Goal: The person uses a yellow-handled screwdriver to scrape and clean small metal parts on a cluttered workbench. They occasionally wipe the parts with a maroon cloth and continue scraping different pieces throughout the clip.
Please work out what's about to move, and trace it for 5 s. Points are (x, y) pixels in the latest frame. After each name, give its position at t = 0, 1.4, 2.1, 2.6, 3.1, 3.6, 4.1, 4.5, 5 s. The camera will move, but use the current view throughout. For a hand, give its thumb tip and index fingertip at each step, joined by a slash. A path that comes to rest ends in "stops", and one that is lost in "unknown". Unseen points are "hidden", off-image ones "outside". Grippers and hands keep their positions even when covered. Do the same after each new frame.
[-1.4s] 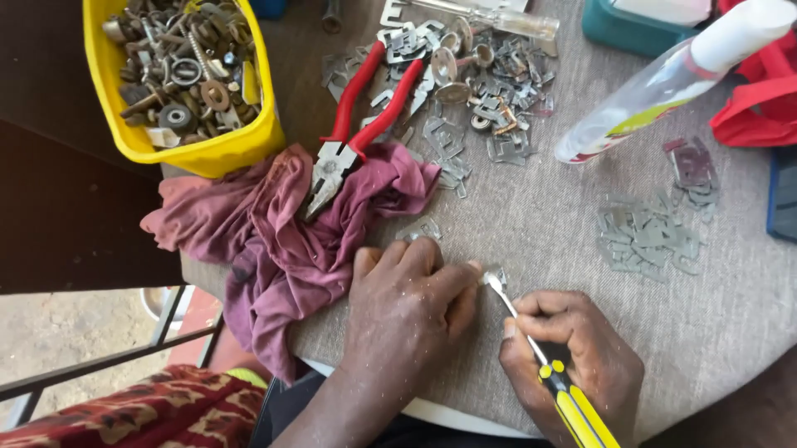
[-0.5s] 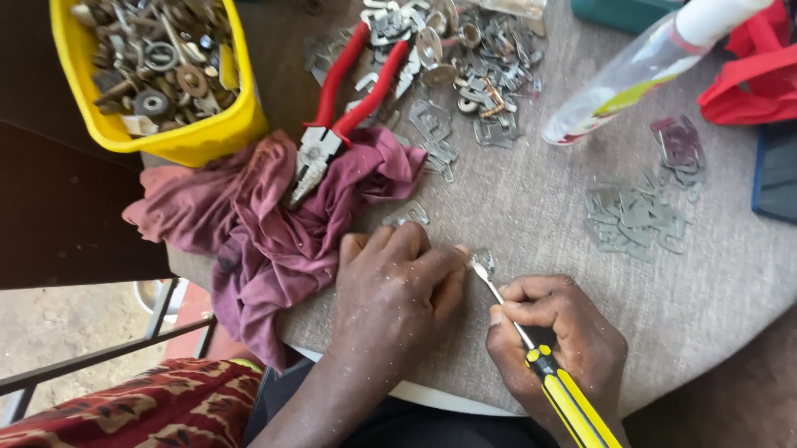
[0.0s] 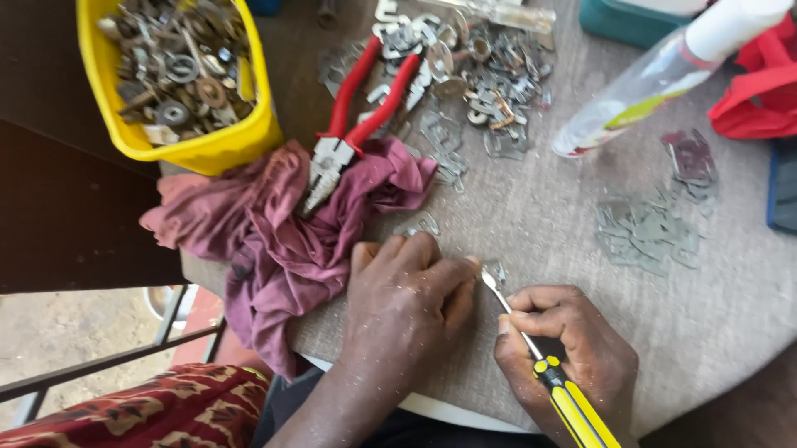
left hand: (472, 269)/(468, 279) (458, 276)/(470, 271) (454, 272)/(466, 267) (459, 279)/(469, 272) (453, 272)/(463, 263) (458, 277)/(468, 270) (454, 274)/(461, 271) (458, 277)/(466, 273) (462, 281)/(470, 275)
right hand: (505, 318)/(515, 325) (498, 328)/(514, 333) (498, 320)/(511, 324) (501, 317)/(513, 320) (488, 322)/(504, 327) (496, 320)/(511, 326) (493, 322)/(510, 327) (500, 317)/(514, 324) (500, 322)/(513, 329)

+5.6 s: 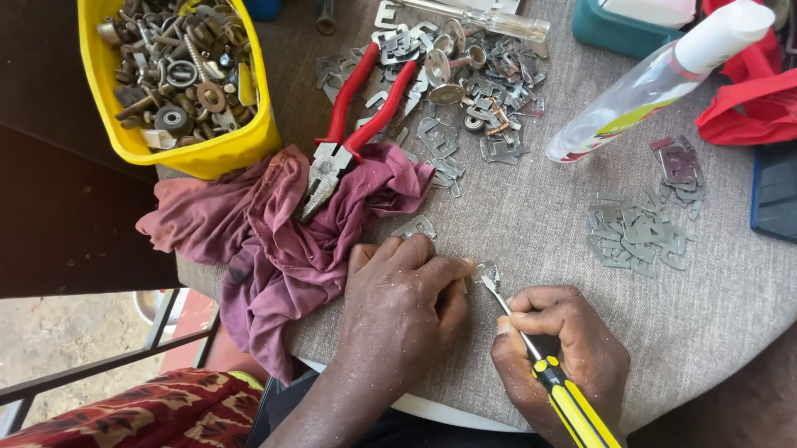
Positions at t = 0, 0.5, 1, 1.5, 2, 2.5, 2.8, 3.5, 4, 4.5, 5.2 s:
yellow and black flathead screwdriver: (554, 380) (601, 370) (635, 308) (619, 272) (616, 272) (616, 276) (604, 274) (613, 272) (621, 277) (641, 316) (616, 352)
left hand: (460, 280)/(469, 272) (461, 278)/(469, 270) (460, 276)/(465, 266) (460, 272)/(463, 265) (459, 269)/(463, 268) (459, 269)/(464, 266) (459, 268)/(465, 265) (461, 270)/(465, 265) (461, 270)/(465, 267) (468, 272)/(463, 269) (468, 263)/(465, 270)
right hand: (502, 319)/(517, 328) (524, 323)/(529, 314) (547, 290)/(547, 282) (538, 268)/(531, 273) (530, 266)/(524, 271) (529, 269)/(527, 273) (516, 272)/(515, 276) (523, 265)/(519, 270) (528, 266)/(526, 273) (538, 278)/(542, 293) (533, 305)/(546, 304)

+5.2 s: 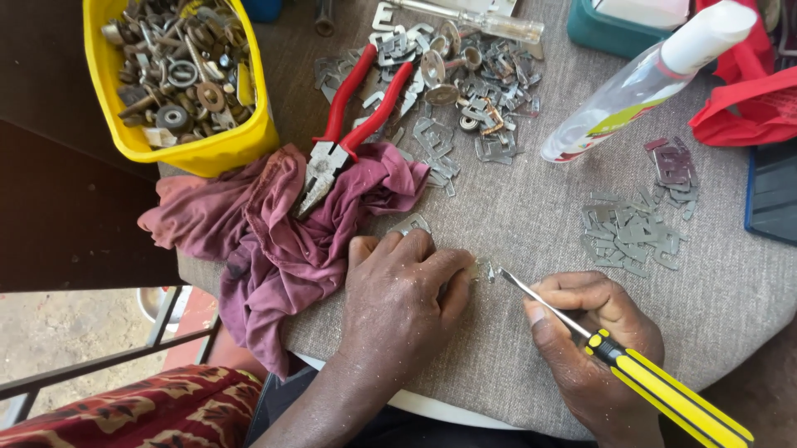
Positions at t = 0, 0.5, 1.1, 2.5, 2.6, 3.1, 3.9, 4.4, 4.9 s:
yellow and black flathead screwdriver: (615, 355) (591, 368) (606, 364) (587, 338) (587, 339) (605, 347) (543, 355) (553, 369) (536, 363)
left hand: (468, 265)/(465, 272) (478, 265)/(471, 273) (481, 268)/(474, 265) (476, 276)/(478, 270) (482, 273)/(479, 271) stops
right hand: (532, 307)/(546, 306) (528, 308)/(534, 303) (535, 309)/(543, 311) (527, 302)/(534, 299) (528, 304)/(539, 301) (545, 305)/(549, 298) (509, 317)/(520, 286) (502, 317)/(560, 258) (506, 321)/(580, 265)

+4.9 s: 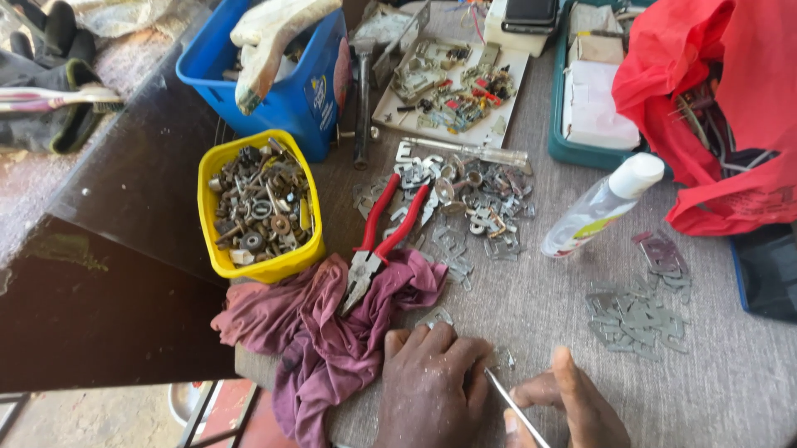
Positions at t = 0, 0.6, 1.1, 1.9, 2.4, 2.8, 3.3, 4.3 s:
yellow and black flathead screwdriver: (543, 443) (554, 442) outside (609, 447) (593, 440) (592, 440) (594, 441) outside
right hand: (516, 403)/(565, 349) (516, 409)/(580, 338) (517, 407)/(585, 336) (546, 388)/(578, 343) (532, 384)/(609, 315) (532, 382)/(605, 314) (534, 382)/(597, 317) (526, 396)/(569, 332)

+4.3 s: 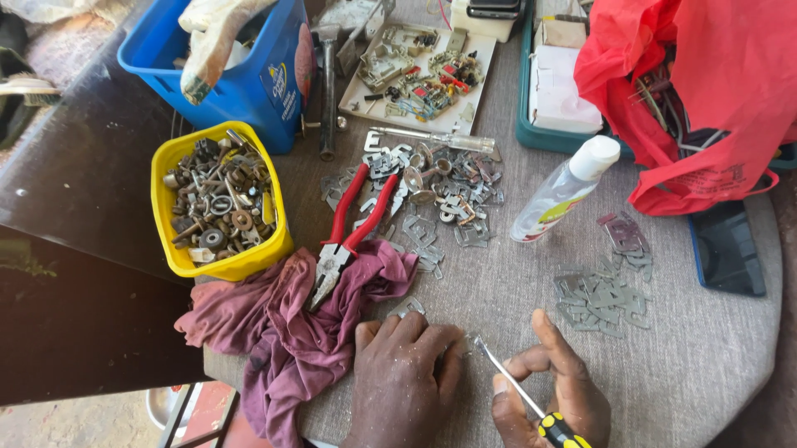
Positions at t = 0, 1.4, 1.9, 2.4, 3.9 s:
yellow and black flathead screwdriver: (560, 434) (548, 416) stops
right hand: (502, 381)/(543, 317) (494, 369)/(492, 354) (496, 370)/(493, 367) (495, 369)/(494, 360) (494, 369)/(495, 360)

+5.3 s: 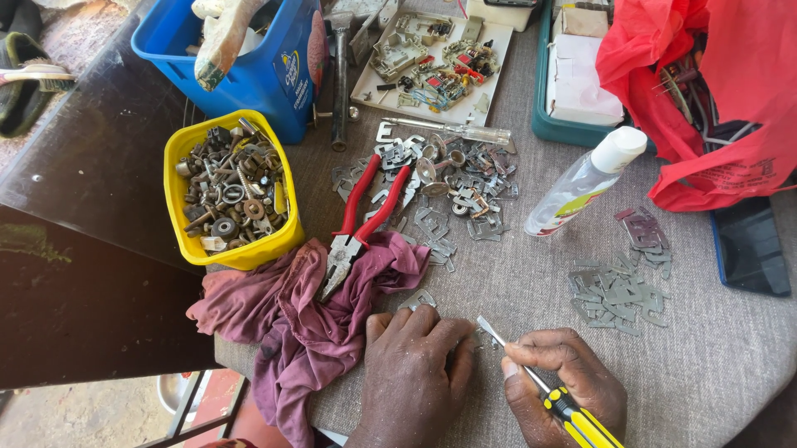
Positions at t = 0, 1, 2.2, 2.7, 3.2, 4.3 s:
yellow and black flathead screwdriver: (567, 409) (564, 405) (564, 404) (562, 403) (571, 398) (608, 413)
right hand: (507, 363)/(508, 354) (507, 360)/(506, 351) (508, 356)/(507, 349) (510, 356)/(508, 347) (512, 349)/(517, 348) (541, 367)/(547, 366)

